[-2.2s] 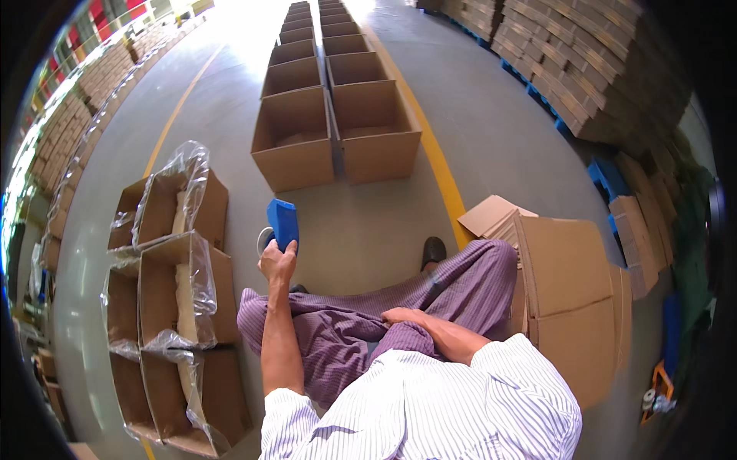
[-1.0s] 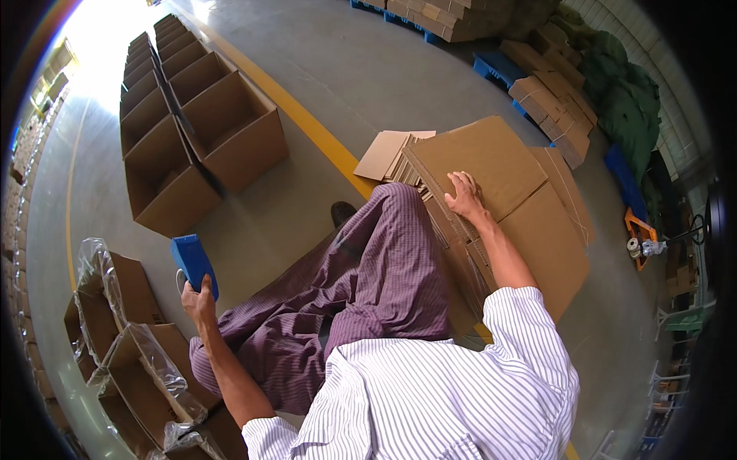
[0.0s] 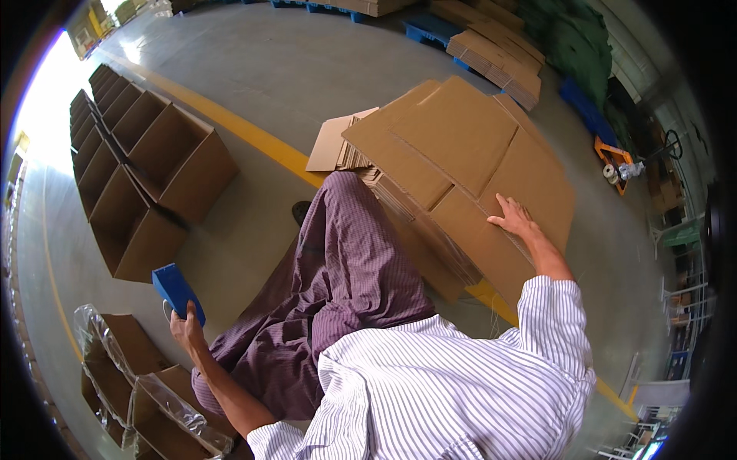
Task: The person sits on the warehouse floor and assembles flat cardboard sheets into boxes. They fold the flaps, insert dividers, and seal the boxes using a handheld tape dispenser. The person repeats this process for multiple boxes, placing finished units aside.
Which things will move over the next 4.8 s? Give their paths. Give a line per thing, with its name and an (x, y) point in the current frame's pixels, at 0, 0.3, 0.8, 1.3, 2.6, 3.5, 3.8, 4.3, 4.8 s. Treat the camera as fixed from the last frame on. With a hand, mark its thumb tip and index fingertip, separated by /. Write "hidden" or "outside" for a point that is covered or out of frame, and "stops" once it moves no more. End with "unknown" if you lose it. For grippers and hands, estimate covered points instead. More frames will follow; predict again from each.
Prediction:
blue tape dispenser: (177, 294) (176, 297) (177, 299) (182, 301) (160, 353) (177, 370) (183, 354) (189, 344) (194, 346)
brown cardboard box: (472, 184) (478, 180) (480, 178) (502, 172) (158, 113) (190, 323) (193, 323) (200, 332) (202, 325)
left hand: (188, 301)/(186, 302) (187, 304)/(184, 305) (190, 307)/(186, 311) (194, 310)/(190, 311) (167, 348)/(166, 349) (181, 366)/(175, 380) (181, 326)/(182, 330) (184, 310)/(183, 322) (189, 312)/(193, 319)
right hand: (491, 220)/(501, 193) (495, 221)/(494, 192) (467, 189)/(463, 172) (486, 179)/(474, 160) outside (181, 285)/(160, 285) (188, 311)/(171, 299) (187, 308)/(188, 310) (195, 291)/(183, 291)

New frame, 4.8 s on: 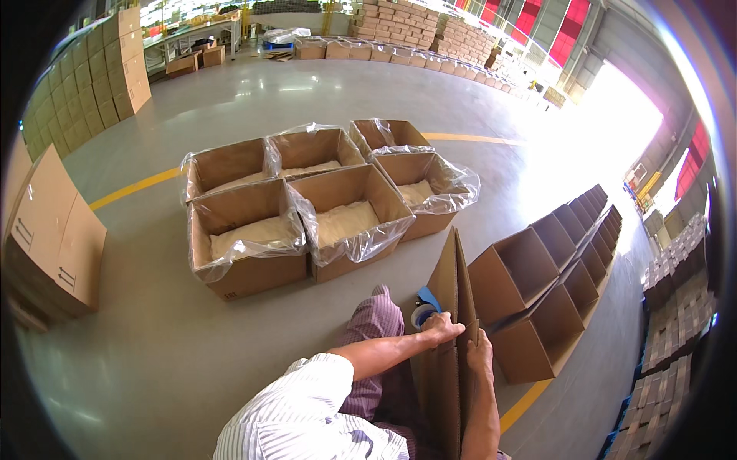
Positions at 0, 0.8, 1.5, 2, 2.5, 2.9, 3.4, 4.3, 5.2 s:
blue tape dispenser: (426, 308) (447, 274) (423, 248) (428, 292) (431, 282) (419, 285) (431, 306) (418, 325) (434, 289)
brown cardboard box: (449, 339) (468, 361) (469, 368) (479, 363) (471, 364) (455, 369) (458, 373) (441, 372) (466, 371)
left hand: (459, 328)/(446, 320) (426, 304)/(447, 301) (442, 301)/(442, 264) (436, 329)/(439, 307) (426, 317)/(433, 310) (417, 317)/(430, 306) (424, 345)/(435, 329) (405, 354)/(410, 352) (430, 318)/(442, 310)
right hand: (471, 341)/(474, 329) (522, 413)/(549, 401) (519, 427)/(525, 428) (515, 427)/(517, 426) (493, 431)/(495, 428) (459, 445)/(467, 442) (444, 429)/(477, 421) (408, 388)/(422, 363) (486, 366)/(485, 358)

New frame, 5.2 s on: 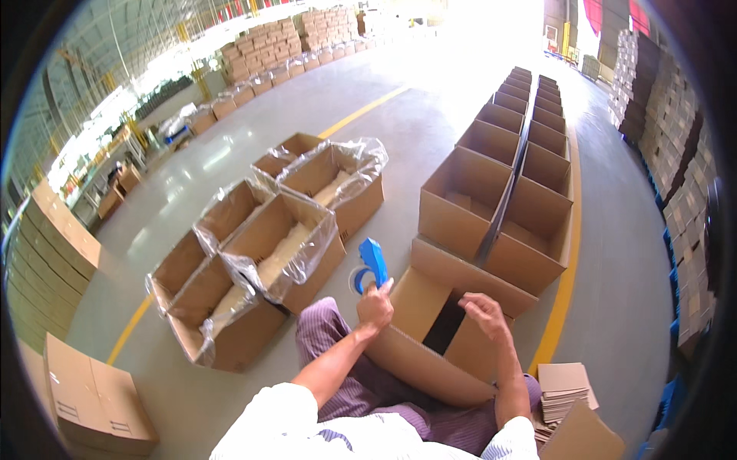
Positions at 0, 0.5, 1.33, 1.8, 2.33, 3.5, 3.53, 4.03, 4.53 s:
blue tape dispenser: (371, 267) (364, 280) (362, 287) (375, 274) (412, 264) (410, 335) stops
brown cardboard box: (449, 322) (449, 320) (438, 337) (442, 341) (437, 345) (419, 355) stops
left hand: (384, 294)/(390, 281) (387, 298)/(387, 284) (393, 291)/(379, 281) (391, 294)/(394, 282) (416, 300)/(427, 286) (381, 317)/(358, 311) (382, 317)/(359, 308) (403, 304)/(402, 295) (405, 307)/(405, 298)
right hand: (466, 306)/(463, 298) (494, 290)/(511, 273) (475, 338)/(482, 337) (505, 344)/(505, 352) (499, 345)/(504, 350) (484, 351)/(488, 353) (484, 350)/(490, 351) (457, 323)/(467, 314) (455, 329)/(467, 320)

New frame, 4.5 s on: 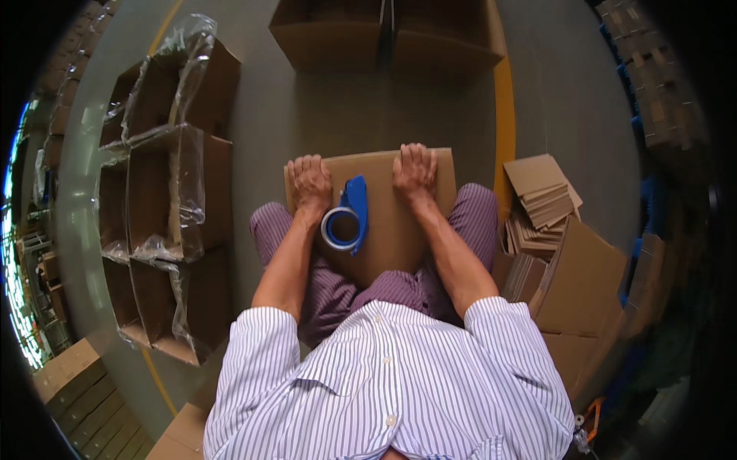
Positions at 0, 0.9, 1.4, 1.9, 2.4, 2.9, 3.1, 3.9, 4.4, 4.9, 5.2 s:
blue tape dispenser: (347, 216) (354, 202) (380, 209) (365, 216) (372, 217) (376, 217) (373, 217) (392, 222) stops
brown cardboard box: (374, 214) (377, 196) stops
left hand: (324, 164)/(319, 154) (362, 221)/(354, 203) (358, 204)/(360, 193) (339, 217)/(349, 204) (351, 211)/(355, 203) (368, 205)/(348, 200) (369, 205)/(347, 196) (390, 212)/(362, 203) stops
right hand: (396, 163)/(405, 147) (390, 209)/(401, 184) (387, 215)/(395, 192) (397, 202)/(382, 197) (399, 191)/(382, 195) (447, 187)/(439, 192) (462, 188)/(456, 196) (454, 188)/(453, 199) (443, 189)/(445, 200) (472, 178)/(474, 176) (461, 159)/(443, 159)

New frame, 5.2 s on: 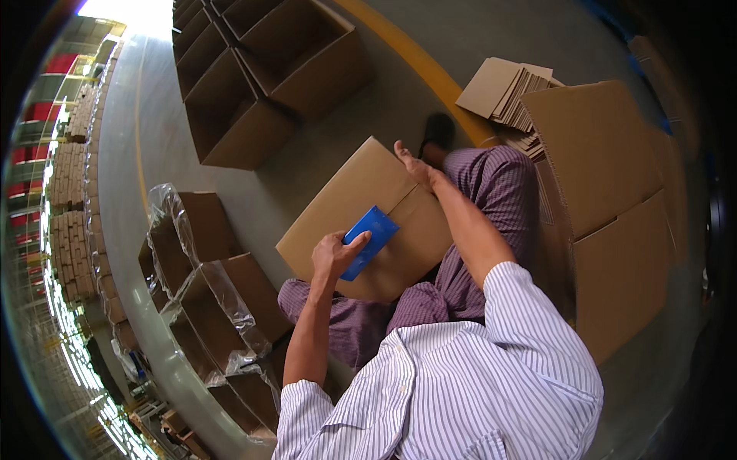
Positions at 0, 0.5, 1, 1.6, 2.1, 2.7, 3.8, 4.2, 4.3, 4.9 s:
blue tape dispenser: (367, 242) (371, 239) (348, 261) (295, 308) (312, 297) (315, 295) (309, 296) (318, 291) (302, 291) (317, 268)
brown cardboard box: (367, 223) (364, 226) (357, 239) (353, 244) (352, 246) (366, 235) (375, 230) (378, 223) (377, 222) (369, 221)
left hand: (367, 232)/(351, 239) (372, 232)/(356, 239) (348, 260)/(335, 262) (292, 312)/(283, 311) (310, 307)/(307, 299) (312, 306)/(310, 296) (317, 292)/(302, 293) (319, 285)/(309, 290) (302, 284)/(293, 294) (330, 269)/(326, 273)
right hand: (401, 139)/(398, 149) (383, 156)/(394, 135) (369, 175)/(375, 149) (380, 167)/(385, 143) (371, 177)/(375, 153) (298, 264)/(294, 242) (316, 296)/(317, 289) (317, 297)/(325, 284) (318, 300)/(322, 286) (361, 276)/(343, 253)

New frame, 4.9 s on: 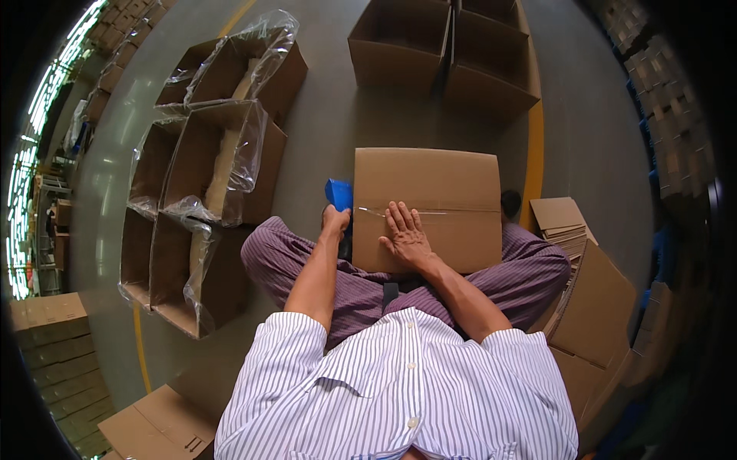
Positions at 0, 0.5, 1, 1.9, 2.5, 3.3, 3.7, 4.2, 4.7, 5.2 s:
blue tape dispenser: (339, 201) (319, 175) (348, 176) (353, 182) (325, 197) (335, 191) (341, 191) (322, 196) (322, 179) (332, 176)
brown cardboard box: (427, 209) (426, 208) (423, 211) (423, 208) (421, 210) (429, 203) (428, 174) (435, 170) stops
left hand: (349, 212)/(339, 212) (333, 181)/(323, 183) (362, 197)/(356, 191) (367, 205)/(365, 196) (340, 203)/(329, 204) (350, 199)/(339, 200) (358, 203)/(346, 204) (337, 200)/(323, 200) (334, 187)/(318, 187) (344, 185)/(327, 184)
right hand: (382, 240)/(387, 210) (432, 227)/(450, 209) (481, 214)/(495, 214) (481, 214)/(495, 212) (370, 247)/(375, 216) (488, 227)/(505, 232) (489, 209)/(519, 200) (379, 230)/(390, 194) (412, 244)/(398, 218) (389, 243)/(405, 209)

